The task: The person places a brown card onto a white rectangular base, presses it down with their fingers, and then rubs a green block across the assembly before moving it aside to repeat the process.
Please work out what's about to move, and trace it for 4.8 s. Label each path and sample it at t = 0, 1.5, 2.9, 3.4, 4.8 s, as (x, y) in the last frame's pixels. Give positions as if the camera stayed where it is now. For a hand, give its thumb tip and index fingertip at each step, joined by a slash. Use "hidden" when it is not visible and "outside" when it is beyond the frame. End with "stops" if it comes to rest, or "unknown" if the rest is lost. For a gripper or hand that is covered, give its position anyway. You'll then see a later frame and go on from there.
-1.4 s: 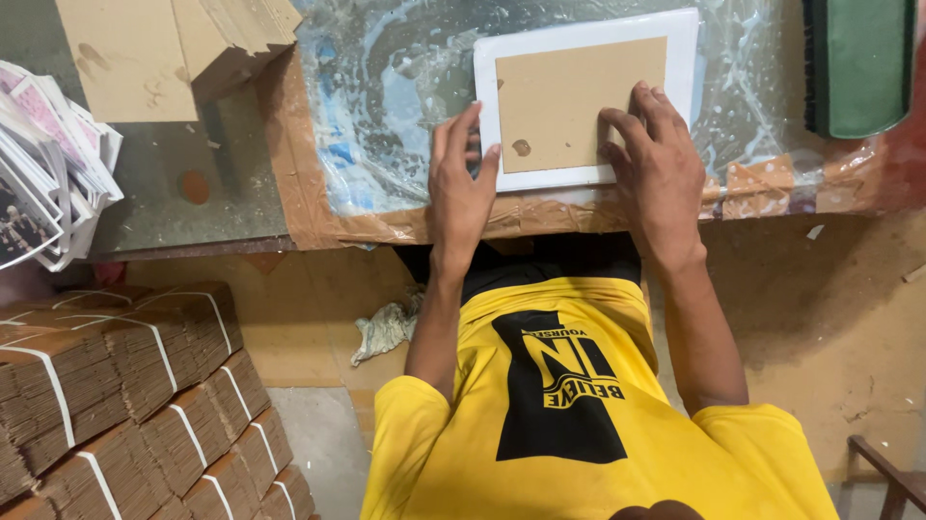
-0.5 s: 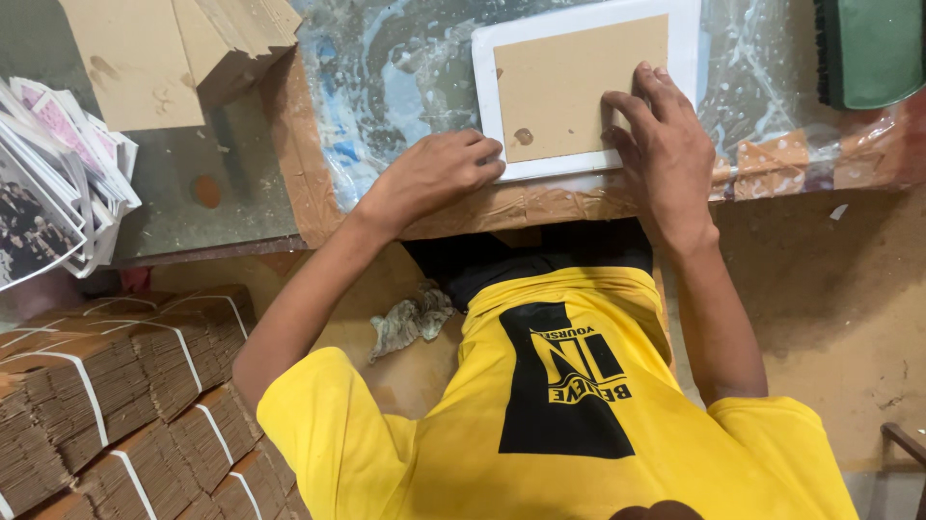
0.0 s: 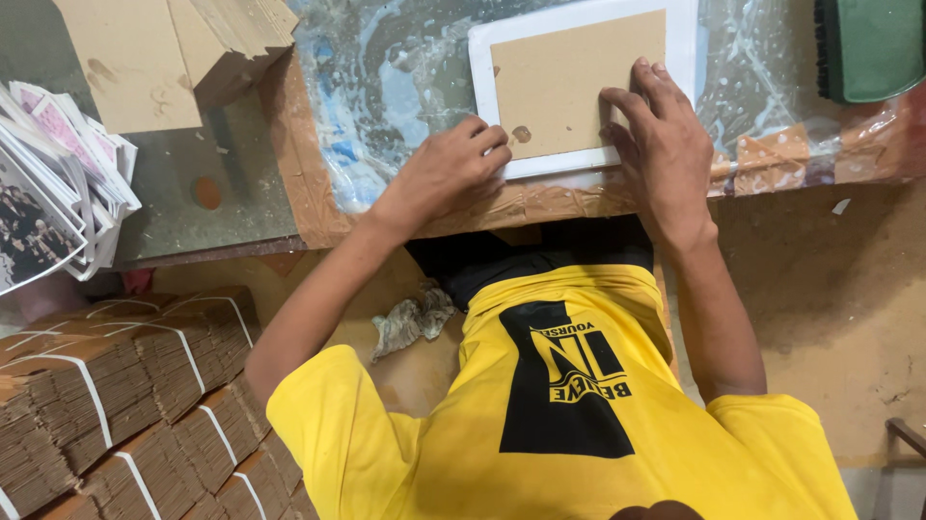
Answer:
green block brush: (871, 43) (871, 43) (871, 43) (871, 43) outside
brown card glued on white sheet: (579, 85) (587, 74) outside hidden hidden
left hand: (496, 171)/(497, 160) (534, 128)/(492, 15) outside (533, 133)/(515, 54) (514, 95)/outside
right hand: (608, 129)/(611, 95) (652, 131)/(655, 95) (768, 165)/(785, 120) (676, 150)/(683, 109) outside

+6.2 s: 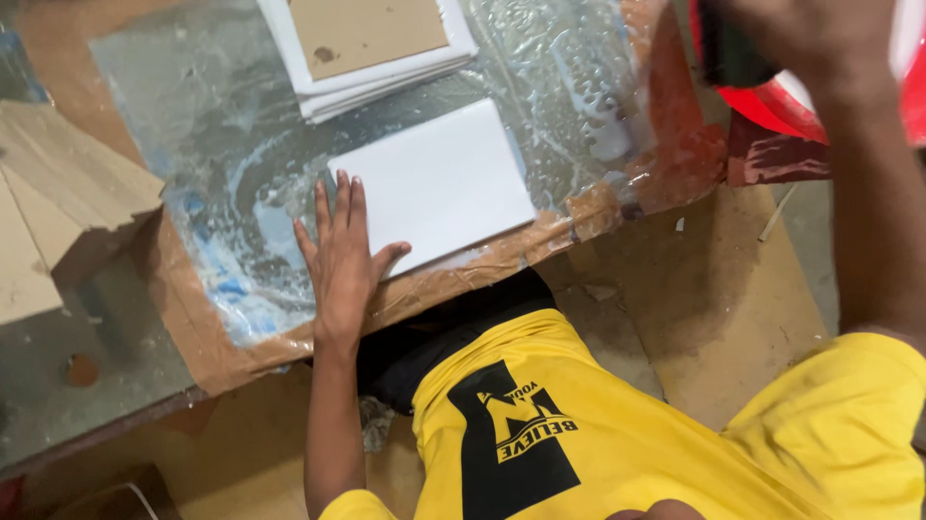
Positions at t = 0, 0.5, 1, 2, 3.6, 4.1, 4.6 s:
green block brush: hidden (528, 88) (544, 76) (632, 61) hidden (628, 121) (628, 121)
brown card: (17, 253) (17, 253) (17, 253) (17, 253) (16, 288) (443, 219) (450, 214)
left hand: (412, 251)/(352, 181) (406, 255)/(347, 181) (404, 252)/(349, 181) (408, 252)/(349, 183) (128, 266)/(19, 247) (423, 267)/(438, 238) (426, 285)/(443, 243)

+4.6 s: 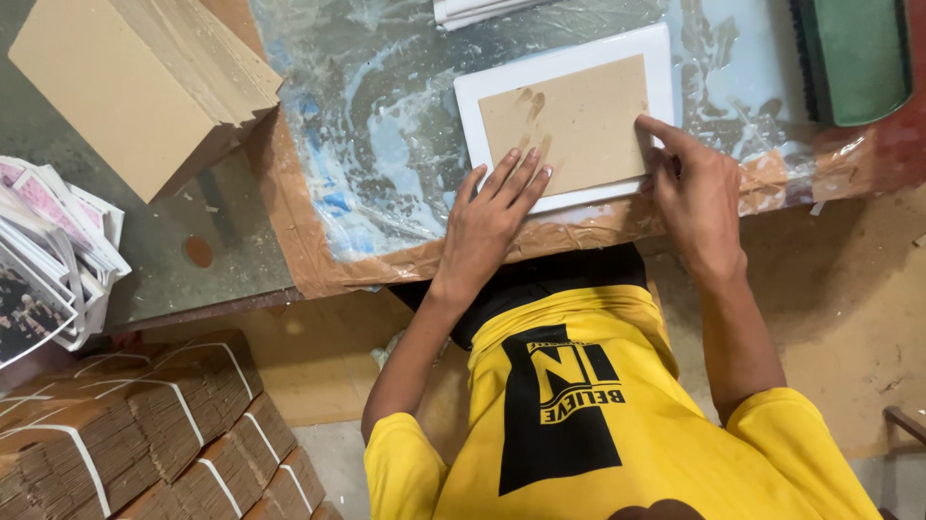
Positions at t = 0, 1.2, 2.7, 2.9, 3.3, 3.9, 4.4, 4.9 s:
green block brush: (857, 55) (857, 55) (857, 55) (857, 55) (857, 55) (779, 28) (677, 108) (398, 158)
brown card: (564, 130) (570, 127) (577, 107) outside outside (492, 11) stops
white paper sheet: (564, 123) (564, 123) (576, 111) outside outside (499, 17) stops
left hand: (513, 207)/(545, 164) (505, 120)/(456, 76) (513, 136)/(468, 37) outside outside (477, 184)/(462, 91) (481, 183)/(470, 107) (684, 202)/(693, 159)
right hand: (659, 155)/(647, 114) (586, 169)/(577, 124) (674, 181)/(673, 141) (742, 201)/(750, 160) (823, 124)/(872, 78) (731, 76)/outside (636, 141)/(675, 55) (420, 201)/(414, 111)

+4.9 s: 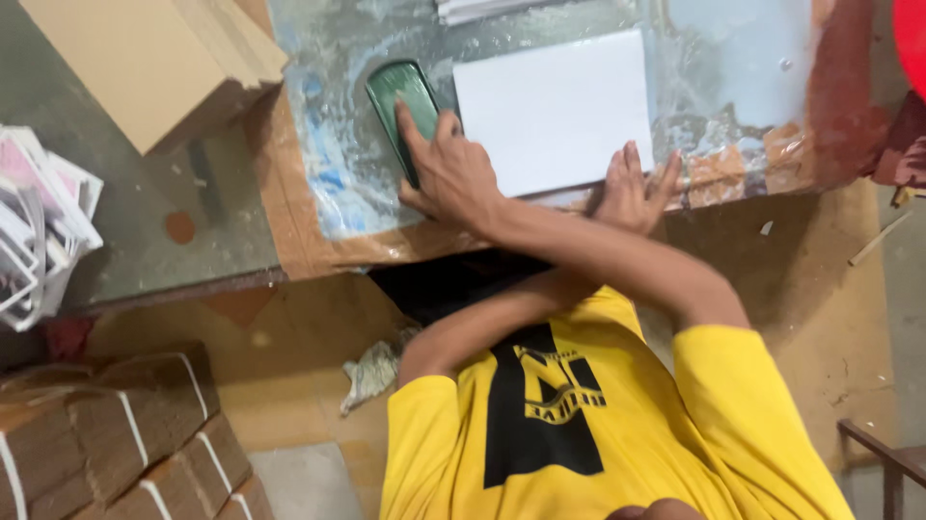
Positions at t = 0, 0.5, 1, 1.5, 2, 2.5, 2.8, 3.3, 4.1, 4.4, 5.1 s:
green block brush: (409, 127) (785, 12) (783, 45) stops
brown card: (123, 61) (194, 49) (552, 98) (558, 122) stops
left hand: (660, 202)/(668, 161) (238, 39)/(129, 44) (476, 157)/(495, 117) (497, 191)/(530, 150) (501, 192)/(529, 149) (503, 195)/(527, 156) (515, 187)/(533, 154) (500, 125)/(457, 74) (502, 123)/(465, 95) (499, 133)/(479, 79) (484, 199)/(496, 174)
right hand: (421, 183)/(425, 97) (729, 83)/(767, 29) (672, 132)/(646, 125) (633, 164)/(637, 131) (635, 165)/(628, 124) (639, 165)/(630, 124) (634, 158)/(629, 131) (564, 156)/(563, 112) stops

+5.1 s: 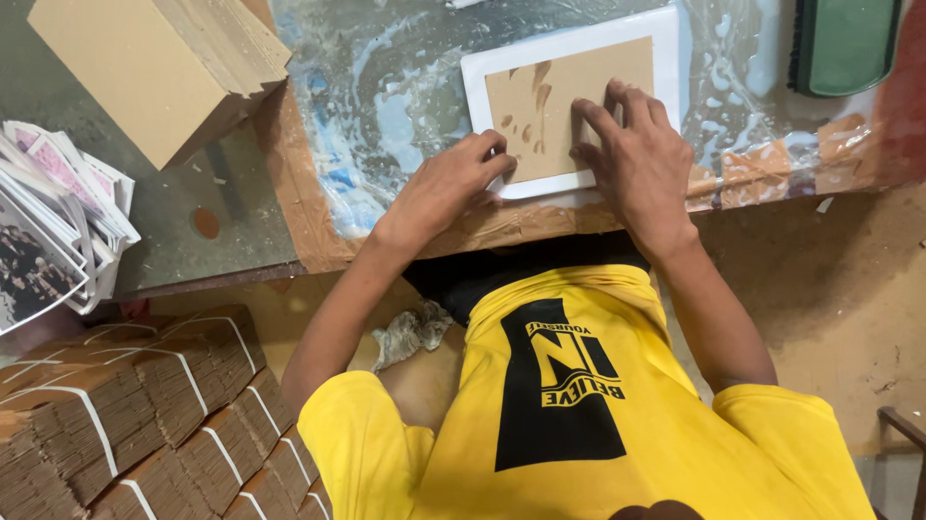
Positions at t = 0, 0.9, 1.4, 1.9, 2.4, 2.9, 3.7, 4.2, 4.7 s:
green block brush: (846, 43) (846, 43) (846, 43) (846, 43) (846, 43) (846, 43) (542, 77) (599, 88) (767, 3)
brown card: (572, 111) (572, 111) (568, 109) (571, 112) (602, 34) outside hidden hidden hidden
white paper sheet: (572, 107) (572, 107) (568, 109) (571, 108) (598, 40) outside hidden hidden hidden
left hand: (492, 198)/(504, 171) (489, 193)/(491, 186) (500, 187)/(495, 180) (518, 156)/(467, 65) (514, 75)/outside outside (494, 169)/(481, 56) (714, 181)/(709, 124) (406, 139)/(384, 102)
right hand: (578, 151)/(579, 103) (574, 155)/(577, 108) (577, 151)/(580, 107) (575, 154)/(586, 106) (701, 148)/(717, 103) (748, 158)/(765, 116) (543, 142)/(568, 36) (560, 140)/(616, 57) (713, 66)/outside

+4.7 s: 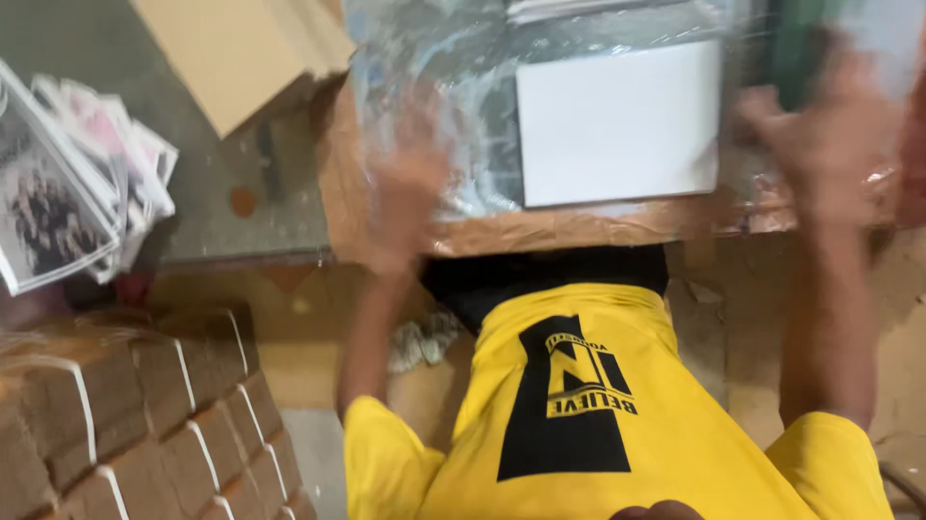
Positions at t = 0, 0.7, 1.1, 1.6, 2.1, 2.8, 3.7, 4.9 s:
green block brush: (789, 58) (871, 51) (871, 51) (871, 51) (871, 51) (871, 51) (871, 51) (829, 91)
brown card: (220, 55) (405, 11) (605, 142) (598, 137) (605, 130) (605, 130) outside outside
white paper sheet: (619, 124) (619, 124) (619, 124) (619, 124) (619, 124) (619, 124) outside outside
left hand: (444, 146)/(429, 110) (379, 120)/(394, 78) (542, 207)/(582, 173) (552, 187)/(565, 146) (548, 119)/(509, 72) (522, 99)/(508, 100) outside (501, 183)/(496, 87)
right hand: (734, 112)/(797, 49) (690, 165)/(693, 124) (680, 183)/(673, 146) (663, 172)/(660, 148) (611, 166)/(622, 123) (610, 165)/(621, 123) (743, 189)/(763, 152) (787, 162)/(849, 106)

